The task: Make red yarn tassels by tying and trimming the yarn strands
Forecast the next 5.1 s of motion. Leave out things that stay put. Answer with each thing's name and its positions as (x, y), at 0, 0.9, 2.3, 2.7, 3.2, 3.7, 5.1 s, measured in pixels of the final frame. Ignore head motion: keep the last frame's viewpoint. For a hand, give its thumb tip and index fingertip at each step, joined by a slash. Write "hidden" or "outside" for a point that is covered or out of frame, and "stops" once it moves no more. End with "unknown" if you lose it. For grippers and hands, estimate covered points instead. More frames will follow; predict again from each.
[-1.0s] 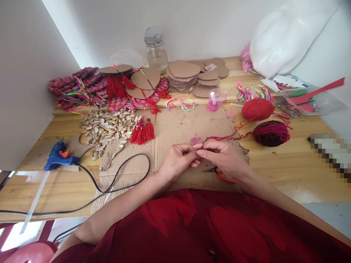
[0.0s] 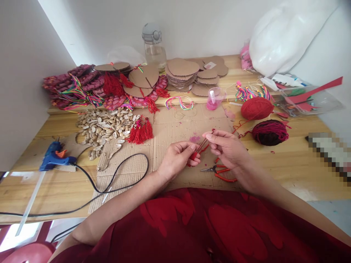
red-handled scissors: (220, 172) (220, 172) (219, 166) (216, 157) (211, 152) (201, 153) (201, 153)
red yarn bundle with tie strand: (197, 153) (197, 151) (191, 152) (191, 152) (191, 149) (193, 146) (192, 151)
left hand: (198, 144)/(200, 149) (199, 149)/(197, 152) (196, 143)/(194, 146) stops
right hand: (205, 136)/(208, 138) (216, 134)/(217, 142) (211, 157)/(212, 173) (209, 147)/(211, 165) (209, 155)/(219, 159) (196, 143)/(192, 132) (198, 141)/(192, 139)

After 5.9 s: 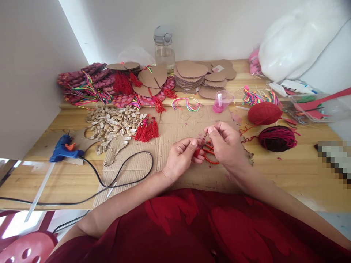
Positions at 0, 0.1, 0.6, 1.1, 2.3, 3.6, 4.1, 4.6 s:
left hand: (200, 139)/(204, 143) (202, 141)/(204, 145) (204, 146)/(202, 149) (201, 144)/(201, 147) (205, 144)/(203, 147) (201, 142)/(197, 142) stops
right hand: (209, 127)/(207, 133) (209, 128)/(206, 133) (206, 128)/(203, 134) (205, 127)/(198, 132) (201, 138)/(201, 141) (193, 152)/(189, 158) (203, 136)/(201, 136) (206, 134)/(203, 135)

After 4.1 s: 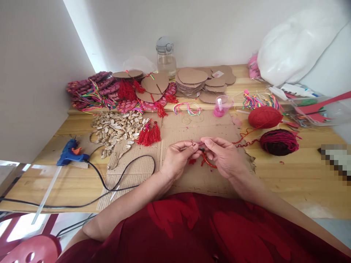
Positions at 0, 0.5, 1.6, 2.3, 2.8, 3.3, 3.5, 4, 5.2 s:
red yarn bundle with tie strand: (194, 157) (197, 157) (197, 157) (197, 157) (200, 160) (202, 161) (200, 160) (199, 161) (197, 162)
right hand: (204, 140)/(202, 140) (206, 138)/(204, 139) (198, 148)/(196, 149) (205, 145)/(204, 150) (208, 139)/(210, 145) (208, 139)/(211, 145) (208, 145)/(209, 150) (205, 152)/(207, 156) (201, 150)/(203, 156)

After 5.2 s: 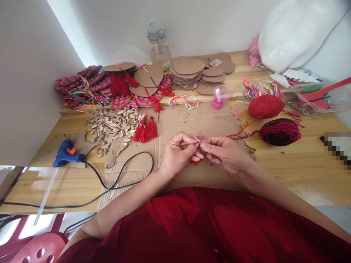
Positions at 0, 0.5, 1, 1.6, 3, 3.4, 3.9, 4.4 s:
red yarn bundle with tie strand: (196, 157) (197, 156) (196, 157) (197, 155) (193, 152) (191, 150) (188, 149) (190, 152)
left hand: (202, 144)/(193, 144) (204, 144)/(194, 144) (204, 145)/(194, 145) (204, 144)/(195, 143) (199, 137)/(192, 139) (189, 131)/(183, 134) (189, 133)/(186, 136) (194, 135)/(190, 137)
right hand: (200, 144)/(202, 150) (202, 144)/(204, 148) (207, 140)/(208, 141) (203, 142)/(205, 146) (203, 142)/(207, 146) (209, 153)/(213, 159) (200, 149)/(202, 154) (198, 149)/(202, 153)

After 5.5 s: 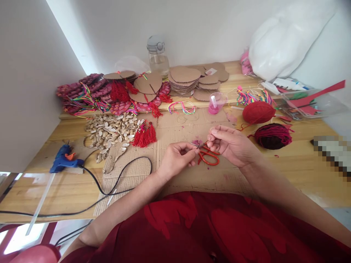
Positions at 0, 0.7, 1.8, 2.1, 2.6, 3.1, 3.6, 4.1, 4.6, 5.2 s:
red yarn bundle with tie strand: (197, 153) (194, 153) (189, 159) (193, 154) (191, 151) (185, 151) (193, 153) (195, 157) stops
left hand: (202, 150)/(199, 152) (197, 143)/(194, 145) (193, 142)/(190, 143) (200, 147)/(197, 149) (191, 140)/(185, 143) (186, 136)/(180, 140) (199, 146)/(193, 143) (202, 151)/(197, 153) (200, 150)/(193, 148) (200, 151)/(190, 150)
right hand: (210, 131)/(214, 135) (191, 150)/(190, 148) (191, 156)/(190, 158) (198, 146)/(195, 145) (202, 141)/(204, 145) (195, 148)/(198, 151) (200, 144)/(200, 147) (198, 141)/(196, 144) (198, 149)/(199, 152) (198, 151)/(197, 152)

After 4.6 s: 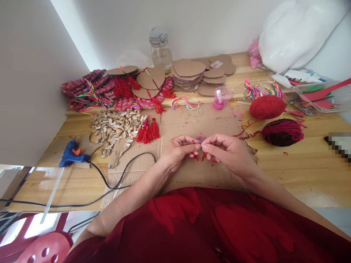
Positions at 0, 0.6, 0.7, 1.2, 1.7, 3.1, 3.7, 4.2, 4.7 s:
red yarn bundle with tie strand: (197, 153) (197, 154) (197, 155) (195, 154) (195, 155) (194, 155) (191, 152) (190, 151) (198, 147)
left hand: (204, 146)/(196, 145) (204, 147)/(194, 146) (205, 148)/(194, 146) (203, 143)/(199, 141) (204, 144)/(201, 143) (203, 141)/(202, 141) (191, 133)/(187, 138) (190, 134)/(188, 138) (185, 126)/(183, 129)
right hand: (202, 145)/(203, 148) (202, 147)/(201, 148) (202, 147)/(201, 148) (203, 145)/(203, 149) (207, 143)/(208, 144) (202, 146)/(204, 149) (202, 158)/(206, 164) (202, 148)/(204, 152) (208, 143)/(210, 146)

